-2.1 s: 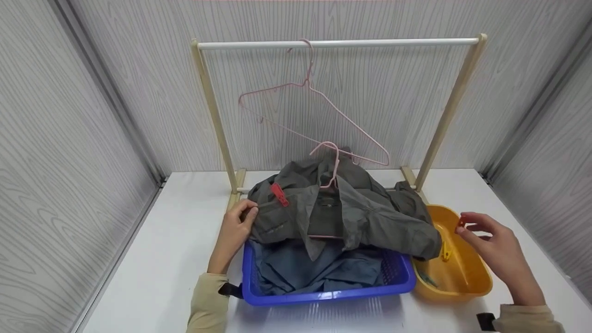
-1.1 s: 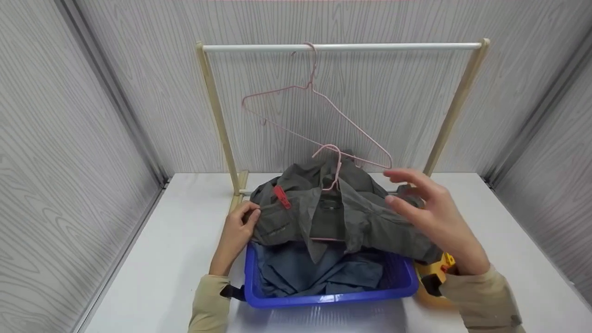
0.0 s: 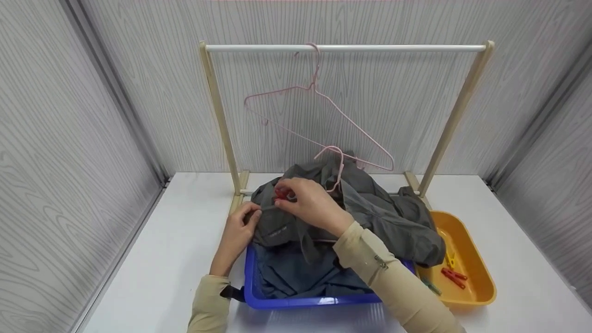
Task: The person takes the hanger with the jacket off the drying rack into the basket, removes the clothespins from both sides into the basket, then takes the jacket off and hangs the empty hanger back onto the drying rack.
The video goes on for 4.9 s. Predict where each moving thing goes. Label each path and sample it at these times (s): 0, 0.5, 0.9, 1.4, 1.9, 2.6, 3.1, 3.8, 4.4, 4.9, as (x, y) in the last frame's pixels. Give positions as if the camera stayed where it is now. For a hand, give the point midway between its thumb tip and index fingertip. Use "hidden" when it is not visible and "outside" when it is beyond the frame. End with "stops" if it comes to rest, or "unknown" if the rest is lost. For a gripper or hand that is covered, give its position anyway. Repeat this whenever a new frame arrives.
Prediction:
red clothespin: (281, 194) (280, 189) (282, 183) (318, 183) (400, 197) (465, 220) (450, 253) hidden hidden hidden
grey jacket: (358, 205) (357, 209) (360, 209) (338, 217) (349, 210) (349, 210) (350, 211) (346, 213) (346, 209) (340, 208)
right hand: (272, 192) (273, 184) (275, 179) (312, 180) (397, 193) (457, 213) (446, 206) (409, 232) (385, 212) (388, 211)

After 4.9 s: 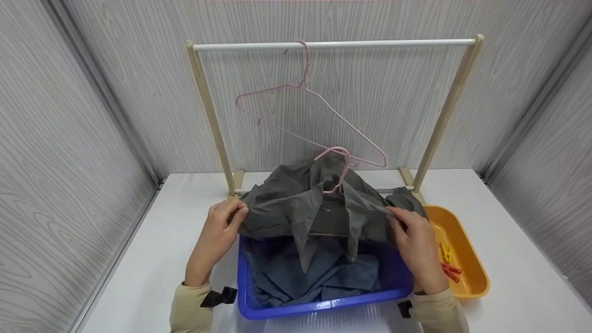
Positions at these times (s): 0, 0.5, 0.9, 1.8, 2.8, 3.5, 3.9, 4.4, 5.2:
grey jacket: (333, 205) (330, 206) (333, 207) (328, 207) (328, 217) (329, 203) (330, 197) (325, 194) (319, 191)
pink wire hanger: (338, 187) (336, 186) (355, 187) (338, 184) (321, 294) (318, 239) (309, 194) (309, 161) (309, 143)
left hand: (245, 210) (274, 206) (295, 207) (279, 206) (258, 231) (252, 218) (246, 208) (236, 203) (235, 198)
right hand: (381, 207) (373, 211) (363, 206) (389, 208) (413, 208) (413, 207) (415, 206) (415, 203) (388, 204)

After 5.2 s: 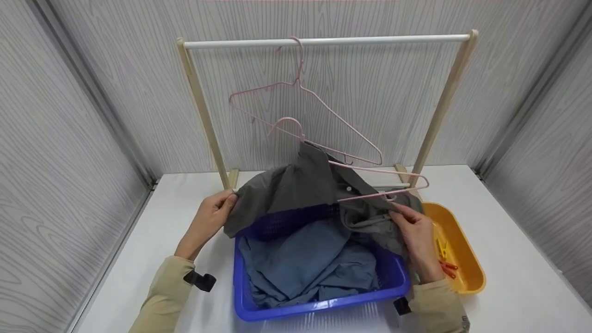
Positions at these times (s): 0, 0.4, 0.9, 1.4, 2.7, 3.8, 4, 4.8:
grey jacket: (314, 190) (325, 194) (327, 201) (325, 207) (330, 210) stops
pink wire hanger: (304, 142) (306, 134) (319, 152) (352, 186) (360, 189) (356, 193) (364, 188) (373, 186)
left hand: (229, 198) (234, 196) (242, 204) (254, 214) (277, 203) (262, 200) (262, 198) (249, 200)
right hand: (384, 202) (326, 233) (318, 250) (377, 204) (387, 205) (386, 206) (392, 205) (402, 201)

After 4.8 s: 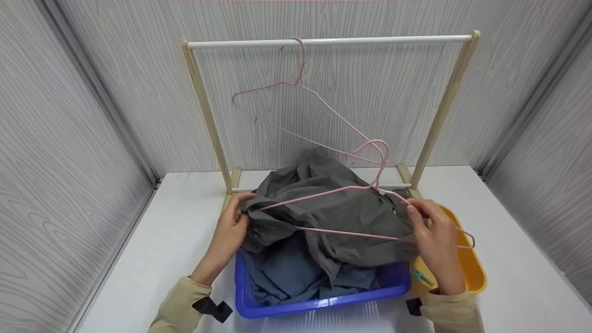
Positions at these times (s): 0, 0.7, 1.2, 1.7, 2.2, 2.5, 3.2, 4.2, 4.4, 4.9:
pink wire hanger: (374, 186) (386, 180) (384, 181) (381, 182) (381, 184) (395, 179) (406, 122) (380, 80) stops
left hand: (251, 199) (281, 258) (281, 263) (252, 203) (209, 146) (211, 134) (211, 133) (211, 137) (213, 143) (240, 166)
right hand: (403, 201) (408, 199) (407, 200) (407, 199) (406, 201) (412, 203) (428, 146) (407, 104) (410, 115) (414, 164)

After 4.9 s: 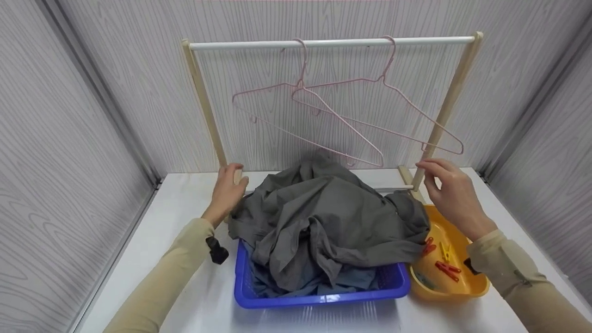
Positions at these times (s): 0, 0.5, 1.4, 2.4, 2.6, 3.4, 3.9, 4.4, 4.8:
left hand: (241, 168) (264, 209) (279, 219) unknown
right hand: (415, 166) (408, 203) (401, 192) (333, 255) (333, 256) (352, 249) (348, 257) stops

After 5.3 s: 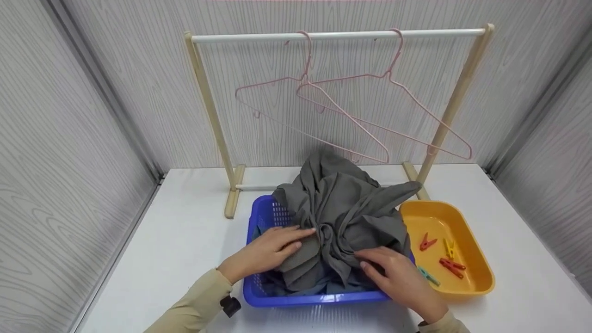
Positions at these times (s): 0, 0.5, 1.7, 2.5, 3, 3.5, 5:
grey jacket: (337, 218) (334, 219) (336, 219) (342, 219) (340, 218) (339, 218) (325, 222)
left hand: (304, 231) (280, 177) (297, 216) unknown
right hand: (352, 255) (352, 255) (354, 254) (390, 213) (372, 188) (366, 187) (342, 260)

